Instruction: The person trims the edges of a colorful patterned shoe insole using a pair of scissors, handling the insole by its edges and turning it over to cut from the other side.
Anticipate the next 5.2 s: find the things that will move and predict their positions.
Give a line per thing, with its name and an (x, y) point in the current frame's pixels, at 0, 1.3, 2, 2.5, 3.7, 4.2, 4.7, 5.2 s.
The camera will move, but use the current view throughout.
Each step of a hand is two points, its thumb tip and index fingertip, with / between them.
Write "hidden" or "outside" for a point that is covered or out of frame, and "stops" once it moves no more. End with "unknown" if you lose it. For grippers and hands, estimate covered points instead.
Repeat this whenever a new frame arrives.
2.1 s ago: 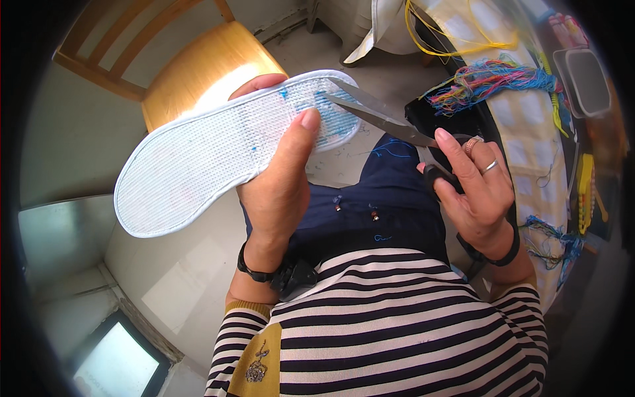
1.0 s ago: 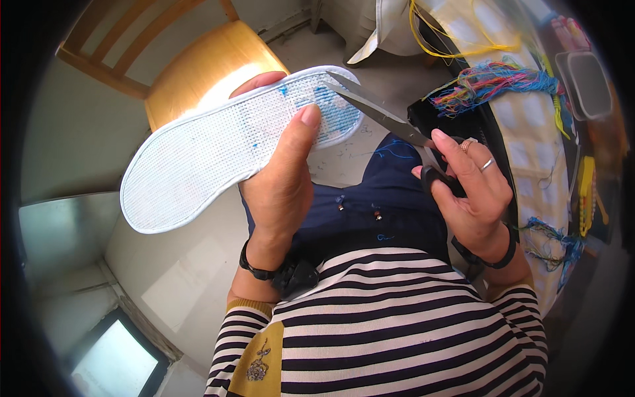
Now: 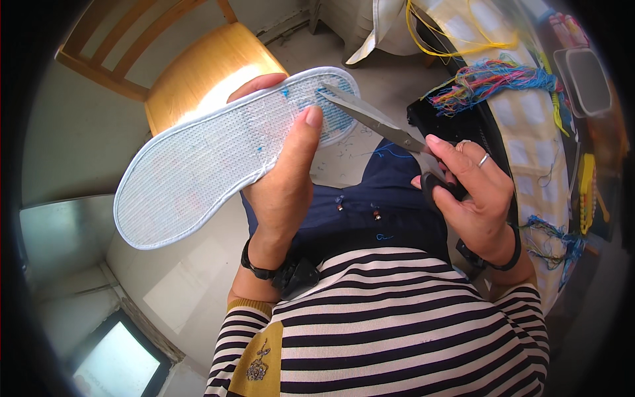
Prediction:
embroidered shoe insole: (233, 152) (235, 138) (221, 164) (220, 158) stops
black-handled scissors: (408, 142) (410, 136) (383, 137) (380, 137) (393, 140) (386, 138) (395, 138) (398, 138)
left hand: (314, 110)/(274, 77) (314, 109)/(280, 73) (306, 108)/(270, 80) (299, 108)/(258, 79) (297, 113)/(258, 76) (301, 109)/(260, 76) (305, 109)/(265, 74) (308, 108)/(272, 78)
right hand: (434, 189)/(432, 143) (441, 187)/(437, 138) (414, 185)/(414, 139) (411, 180)/(408, 139) (426, 187)/(421, 140) (417, 184)/(414, 140) (426, 185)/(424, 139) (430, 189)/(427, 140)

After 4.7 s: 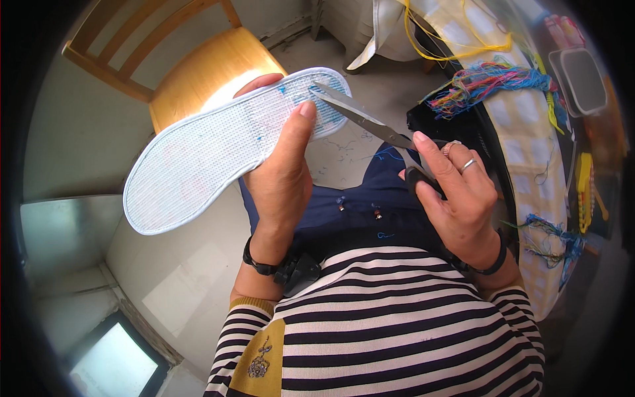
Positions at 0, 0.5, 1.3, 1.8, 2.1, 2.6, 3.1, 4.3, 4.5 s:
embroidered shoe insole: (232, 144) (230, 148) (228, 149) (238, 141) (233, 144) (243, 135) (256, 132) (261, 124) (259, 125)
black-handled scissors: (394, 137) (397, 137) (399, 136) (392, 133) (396, 140) (409, 134) stops
left hand: (310, 107)/(272, 74) (312, 107)/(279, 78) (312, 109)/(276, 78) (308, 108)/(276, 77) (306, 106)/(270, 75) (309, 105)/(277, 75) (324, 104)/(289, 72) stops
right hand: (424, 182)/(421, 136) (428, 186)/(424, 137) (431, 185)/(425, 135) (419, 179)/(418, 133) (426, 184)/(422, 139) (438, 183)/(436, 135) (441, 183)/(440, 137) (435, 177)/(433, 133) (440, 177)/(437, 133)

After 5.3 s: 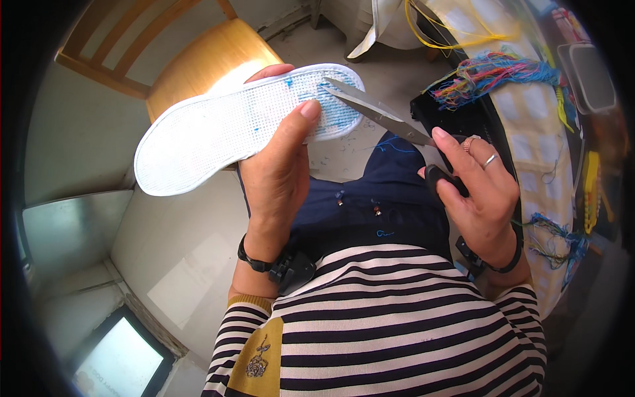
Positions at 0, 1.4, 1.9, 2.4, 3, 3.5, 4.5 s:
embroidered shoe insole: (244, 122) (238, 133) (236, 130) (304, 207) (312, 113) (321, 51) (318, 68)
black-handled scissors: (412, 134) (406, 134) (459, 120) (426, 90) (434, 70) (427, 57) (415, 53)
left hand: (313, 105)/(283, 66) (309, 104)/(278, 68) (298, 122)/(280, 91) (379, 188)/(366, 182) (358, 127)/(368, 121) (350, 108)/(329, 90) (345, 119)/(349, 106)
right hand: (445, 183)/(439, 132) (435, 177)/(434, 133) (469, 184)/(481, 122) (424, 155)/(427, 102) (413, 118)/(431, 73) (403, 100)/(423, 61) (391, 99)/(412, 55)

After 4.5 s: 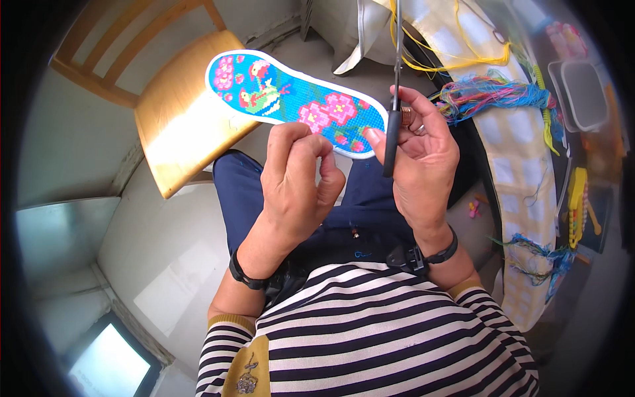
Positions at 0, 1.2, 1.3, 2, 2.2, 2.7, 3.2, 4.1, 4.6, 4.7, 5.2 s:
embroidered shoe insole: (296, 101) (327, 166) (315, 160) hidden hidden hidden hidden hidden hidden hidden hidden
black-handled scissors: (396, 84) (408, 39) (410, 34) outside hidden hidden hidden hidden hidden hidden hidden
left hand: (322, 152)/(325, 142) (335, 194)/(347, 194) (322, 187)/(333, 186) unknown
right hand: (368, 134)/(393, 85) (404, 68)/(408, 40) (406, 64)/(409, 37) outside unknown

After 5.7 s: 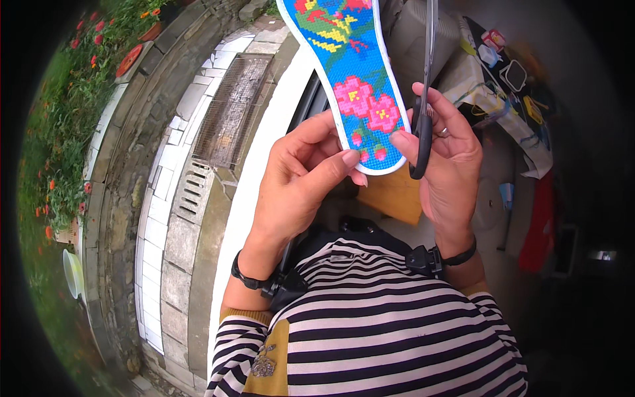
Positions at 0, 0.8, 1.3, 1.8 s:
embroidered shoe insole: (349, 60) (328, 50) (310, 54) (314, 50)
black-handled scissors: (427, 84) (422, 68) (410, 74) (396, 72)
left hand: (355, 148)/(360, 113) (305, 139)/(309, 146) (332, 139)/(328, 132) (321, 135)/(320, 132)
right hand: (398, 134)/(419, 85) (388, 115)/(417, 66) (374, 121)/(402, 68) (365, 126)/(393, 66)

